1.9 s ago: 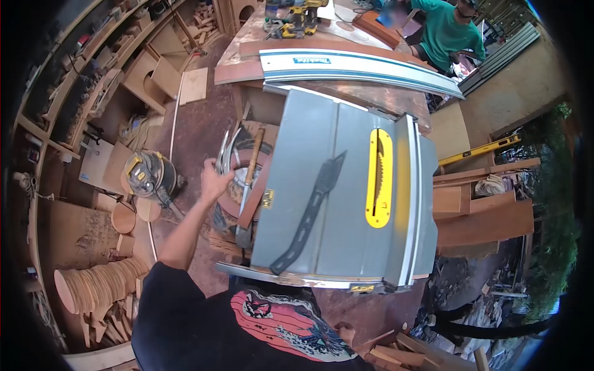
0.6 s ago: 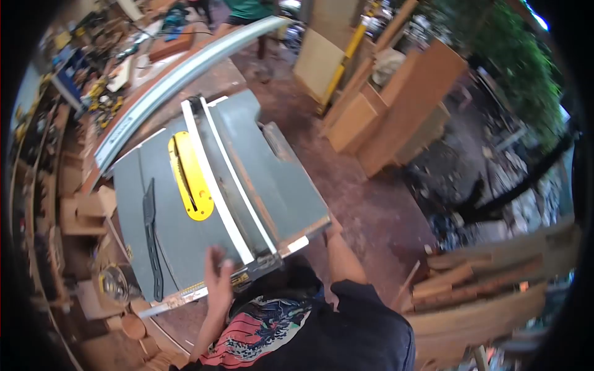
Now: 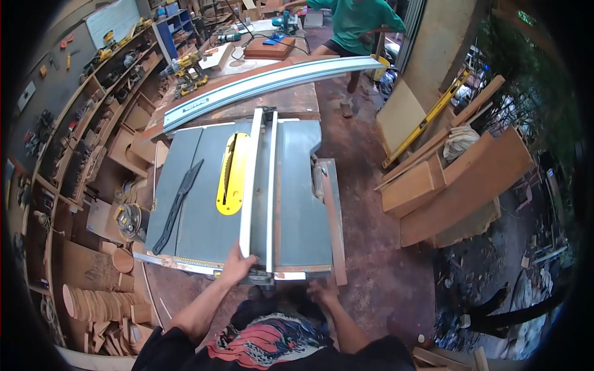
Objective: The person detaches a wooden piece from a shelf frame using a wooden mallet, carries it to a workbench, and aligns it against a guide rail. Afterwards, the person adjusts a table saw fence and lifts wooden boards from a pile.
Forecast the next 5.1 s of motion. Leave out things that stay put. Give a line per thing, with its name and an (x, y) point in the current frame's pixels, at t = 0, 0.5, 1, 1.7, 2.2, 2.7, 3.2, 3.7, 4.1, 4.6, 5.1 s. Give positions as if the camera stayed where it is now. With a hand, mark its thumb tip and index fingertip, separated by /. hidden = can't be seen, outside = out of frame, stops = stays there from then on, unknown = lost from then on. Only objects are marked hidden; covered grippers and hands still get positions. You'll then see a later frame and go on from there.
table saw rip fence: (258, 190) (339, 189) (323, 192) (323, 192) (323, 192) (318, 191) (361, 188) (364, 185) (363, 196) (370, 189) (325, 175)
sliding metal fence rail: (218, 270) (265, 276) (288, 276) (288, 276) (288, 276) (282, 279) (340, 273) stops
left hand: (256, 259)/(249, 238) (332, 273)/(325, 239) (301, 292)/(285, 286) (278, 294)/(271, 286) (330, 277)/(314, 286) (335, 293)/(325, 284) (390, 284)/(378, 279) (407, 240)/(400, 261) (398, 254)/(390, 272) (384, 297)/(367, 288) (339, 273)/(318, 278)
right hand: (313, 280)/(309, 280) (332, 321)/(335, 314) (413, 311)/(414, 305) (393, 156)/(389, 152) (313, 107)/(313, 109) (319, 116)/(321, 128) (357, 117)/(358, 129) (340, 119)/(334, 118) (325, 110)/(322, 106) (357, 103)/(350, 118) (313, 86)/(312, 93)

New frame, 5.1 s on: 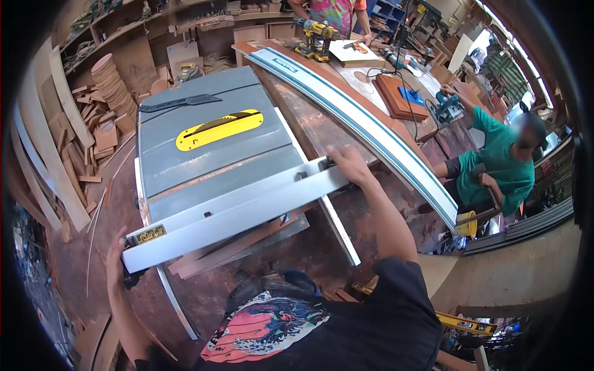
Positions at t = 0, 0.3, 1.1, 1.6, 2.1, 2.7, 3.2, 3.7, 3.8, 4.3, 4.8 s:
table saw rip fence: (232, 213) (231, 226) (253, 314) (257, 281) (243, 241) (237, 228) (230, 239) stops
sliding metal fence rail: (160, 269) (160, 269) (160, 269) (160, 269) (160, 269) (158, 265) (135, 289) (127, 248) (127, 244) (166, 234) (154, 183)
left hand: (122, 241)/(128, 230) (124, 243)/(133, 254) (185, 365)/(185, 357) (179, 323)/(188, 316) (174, 270)/(179, 261) (225, 324)/(217, 324) outside (127, 314)/(123, 311) (118, 294)/(115, 290) (96, 226)/(97, 225) (116, 121)/(119, 111)
right hand: (329, 148)/(332, 156) (314, 156)/(329, 160) (296, 241)/(296, 235) (317, 229)/(314, 223) (309, 193)/(308, 192) (288, 210)/(303, 199) (178, 314)/(184, 304) (173, 308)/(185, 299) (170, 305)/(182, 298) (222, 330)/(221, 317) (190, 276)/(201, 272)

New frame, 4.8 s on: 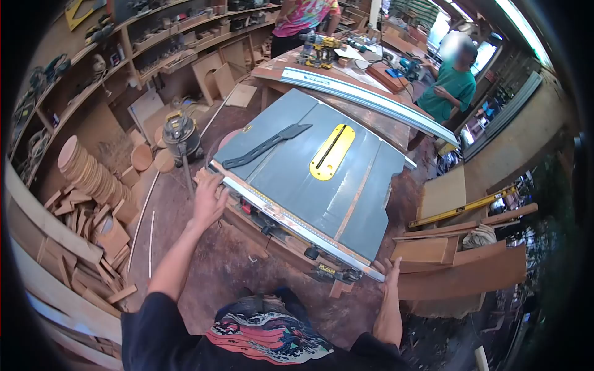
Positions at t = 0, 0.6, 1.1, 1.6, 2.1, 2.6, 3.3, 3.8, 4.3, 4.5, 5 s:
black plastic push stick: (266, 146) (213, 115) hidden hidden hidden hidden hidden hidden hidden hidden hidden
sliding metal fence rail: (302, 230) (288, 231) (322, 239) (322, 239) (322, 239) hidden hidden hidden hidden hidden hidden
left hand: (226, 190)/(221, 177) (202, 149)/(197, 136) (228, 168)/(226, 161) (239, 284)/(240, 282) outside/(274, 369) outside outside outside unknown
right hand: (402, 257)/(385, 260) (398, 276)/(384, 274) (279, 308)/(278, 317) (197, 355)/(198, 358) (169, 364)/(169, 364) outside unknown

